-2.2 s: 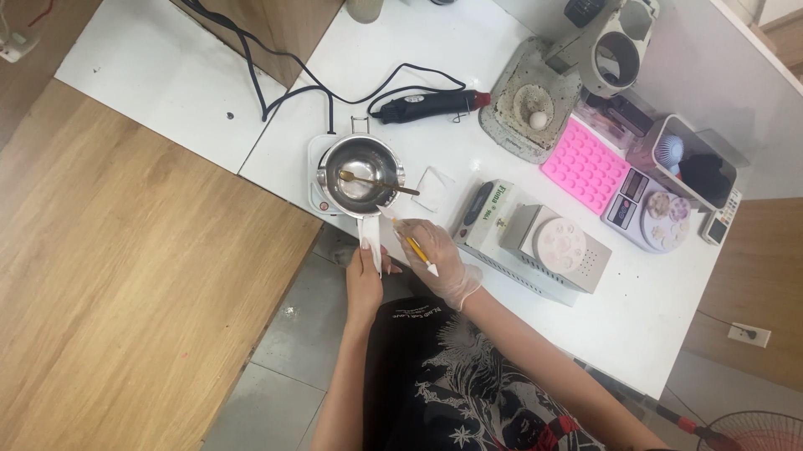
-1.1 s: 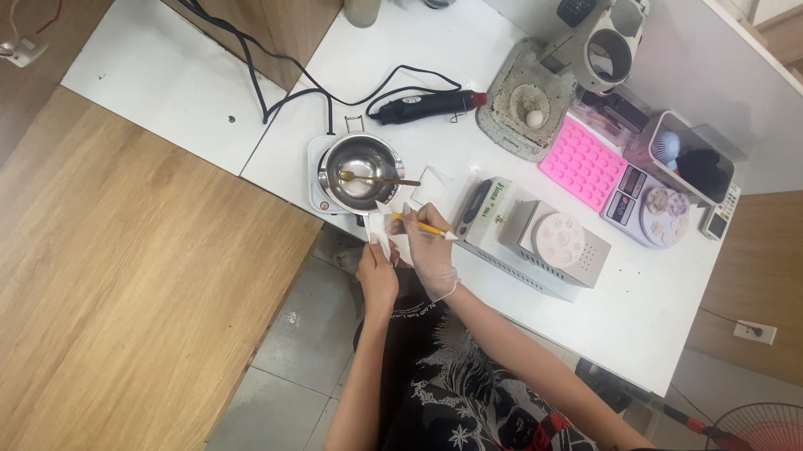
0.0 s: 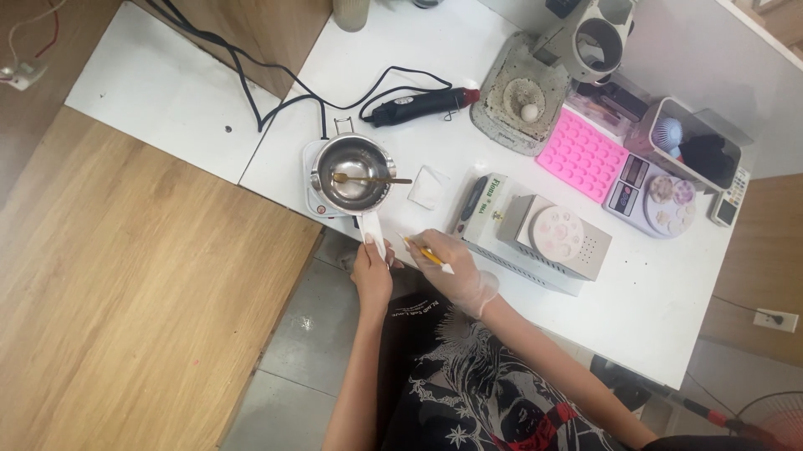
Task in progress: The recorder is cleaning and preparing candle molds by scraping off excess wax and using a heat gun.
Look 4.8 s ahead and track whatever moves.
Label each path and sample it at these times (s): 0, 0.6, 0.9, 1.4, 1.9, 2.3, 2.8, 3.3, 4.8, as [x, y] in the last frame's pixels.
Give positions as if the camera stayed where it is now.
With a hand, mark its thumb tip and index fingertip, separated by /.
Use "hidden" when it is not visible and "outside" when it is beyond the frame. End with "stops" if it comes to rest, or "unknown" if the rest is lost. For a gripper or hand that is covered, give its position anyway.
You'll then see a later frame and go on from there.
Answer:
yellow-handled palette knife: [425, 252] [657, 256] [688, 256] [673, 263] [642, 255] [614, 246] [604, 242] [618, 244] [609, 249]
left hand: [367, 237]/[389, 246] [447, 254]/[415, 234] [582, 281]/[533, 215] [569, 261]/[537, 207] [558, 276]/[578, 192] [579, 275]/[546, 211] [577, 264]/[545, 207] [568, 266]/[545, 209] [565, 274]/[554, 212]
right hand: [410, 245]/[416, 243] [639, 245]/[635, 249] [685, 244]/[674, 249] [668, 248]/[657, 254] [637, 243]/[627, 250] [606, 234]/[598, 237] [594, 232]/[589, 239] [609, 232]/[603, 239] [597, 239]/[595, 245]

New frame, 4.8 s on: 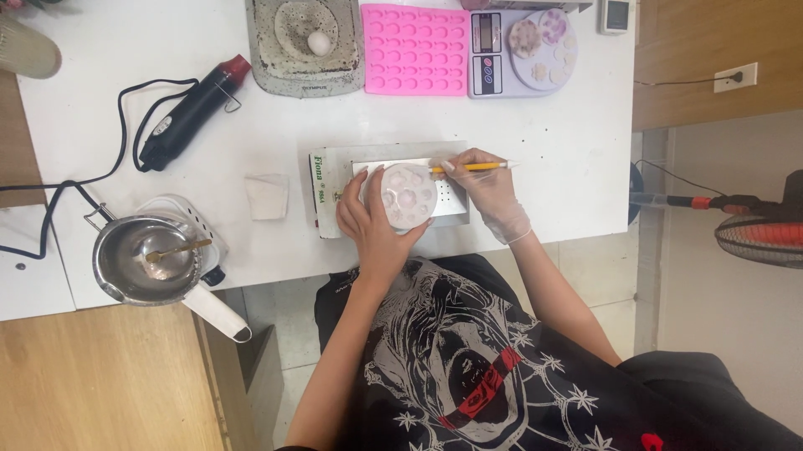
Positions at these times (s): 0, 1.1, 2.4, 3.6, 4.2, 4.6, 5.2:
yellow-handled palette knife: [464, 168] [473, 159] [459, 151] [440, 153] [436, 156] [435, 161] [460, 158]
round pale pink silicone mold: [408, 195] [403, 183] [403, 183] [386, 188] [385, 191] [384, 192] [390, 186]
left hand: [431, 220]/[378, 171] [425, 217]/[375, 159] [435, 202]/[368, 166] [412, 212]/[352, 174] [408, 218]/[355, 171] [407, 219]/[354, 171] [418, 206]/[353, 175]
right hand: [447, 165]/[449, 170] [458, 158]/[461, 166] [438, 150]/[439, 156] [419, 159]/[422, 164] [417, 165]/[420, 166] [416, 171]/[420, 173] [440, 158]/[446, 168]

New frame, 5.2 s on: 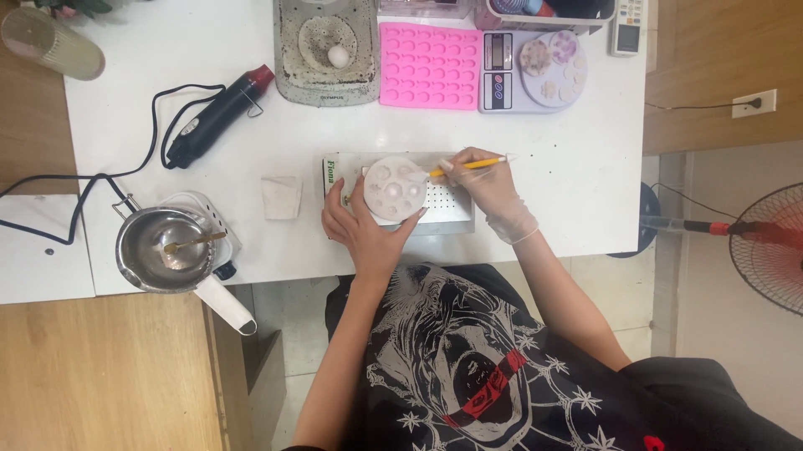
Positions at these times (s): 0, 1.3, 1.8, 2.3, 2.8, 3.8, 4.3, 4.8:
yellow-handled palette knife: [463, 167] [244, 244] [233, 272] [246, 242] [292, 185] [290, 229] [266, 278] [306, 261]
round pale pink silicone mold: [394, 189] [162, 281] [164, 269] [143, 278] [306, 308] [432, 180] stops
left hand: [421, 211]/[359, 178] [220, 282]/[115, 281] [219, 267]/[115, 272] [198, 269]/[88, 286] [340, 337]/[283, 282] [314, 299]/[294, 299] [253, 286]/[284, 275] [253, 284]/[284, 271]
right hand: [444, 165]/[449, 175] [225, 254]/[220, 245] [223, 276]/[197, 273] [230, 250]/[221, 246] [278, 187]/[284, 194] [270, 230]/[271, 232] [263, 277]/[243, 269] [285, 263]/[278, 257]

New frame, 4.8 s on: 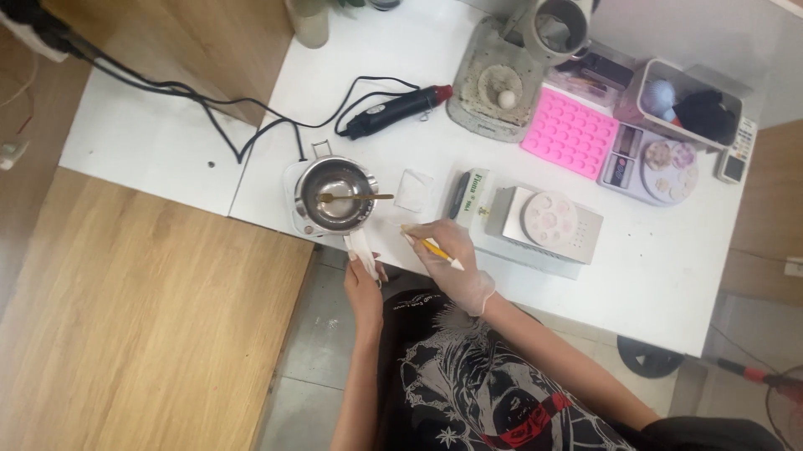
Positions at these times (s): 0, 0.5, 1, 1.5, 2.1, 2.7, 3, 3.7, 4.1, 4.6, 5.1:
yellow-handled palette knife: [432, 247] [626, 253] [666, 255] [642, 243] [607, 247] [639, 242] [649, 246] [640, 238] [641, 242] [643, 237] [661, 223]
round pale pink silicone mold: [550, 218] [550, 218] [548, 224] [559, 238] [540, 232] [550, 236] [545, 228] stops
left hand: [351, 254]/[375, 255] [478, 260]/[446, 230] [572, 247]/[529, 200] [580, 276]/[551, 208] [562, 261]/[524, 205] [563, 263]/[537, 200] [519, 157]/[514, 154] [492, 189]/[496, 184] [499, 186]/[499, 183] [499, 182]/[499, 180] [396, 173]/[394, 163]
right hand: [412, 242]/[411, 234] [602, 244]/[602, 240] [653, 242]/[644, 247] [630, 233]/[626, 239] [594, 237]/[594, 240] [628, 226]/[626, 235] [639, 233]/[634, 239] [628, 229]/[625, 236] [628, 231]/[624, 238] [631, 227]/[627, 233] [654, 212]/[649, 217]

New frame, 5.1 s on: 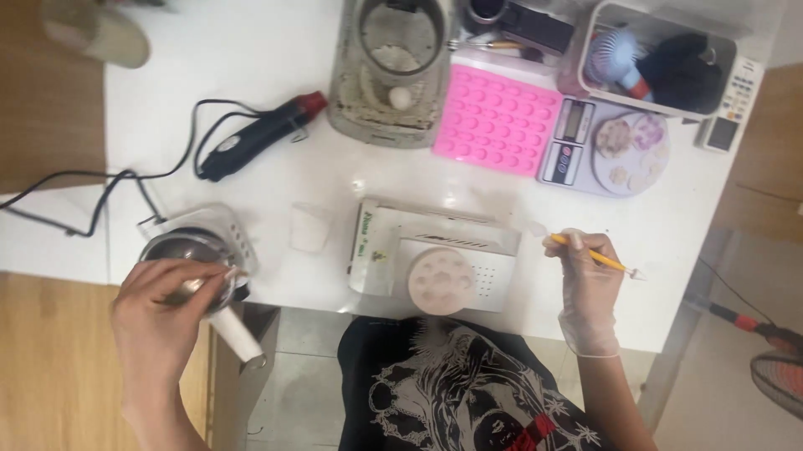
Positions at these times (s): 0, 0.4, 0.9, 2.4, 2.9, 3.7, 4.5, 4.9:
yellow-handled palette knife: [585, 251] [562, 259] [567, 279] [566, 267] [582, 276] [532, 271] [511, 261] [505, 261]
left hand: [233, 278]/[228, 266] [179, 280]/[179, 276] [271, 267]/[265, 258] [291, 316]/[316, 306] [250, 280]/[264, 268] [344, 327]/[337, 319] [484, 298]/[413, 276] [480, 296]/[409, 269]
right hand: [576, 238]/[573, 242] [551, 244]/[550, 249] [551, 265]/[548, 268] [552, 253]/[553, 258] [569, 262]/[568, 264] [516, 267]/[515, 267] [493, 261]/[492, 258] [484, 262]/[486, 260]

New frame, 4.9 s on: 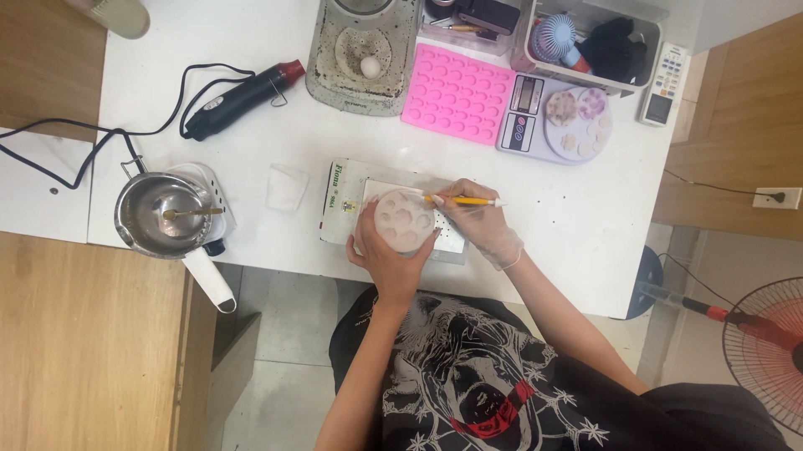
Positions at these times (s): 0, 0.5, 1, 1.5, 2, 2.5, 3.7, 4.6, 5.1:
yellow-handled palette knife: [455, 199] [452, 199] [454, 198] [461, 193] [452, 185] [441, 182] [422, 171] [238, 219] [242, 220]
round pale pink silicone mold: [404, 219] [405, 219] [406, 220] [406, 220] [397, 216] [394, 211] [356, 203] [172, 223] [170, 225]
left hand: [436, 235]/[370, 205] [437, 237]/[372, 202] [440, 239]/[376, 202] [436, 242]/[378, 199] [417, 238]/[366, 191] [418, 235]/[360, 194] [376, 240]/[336, 179] [206, 246]/[122, 211] [202, 238]/[121, 213]
right hand: [437, 200]/[440, 202] [436, 199]/[439, 202] [440, 200]/[441, 203] [446, 191]/[450, 200] [434, 186]/[437, 190] [426, 182]/[432, 185] [402, 174]/[402, 176] [218, 213]/[216, 208] [216, 219]/[215, 211]

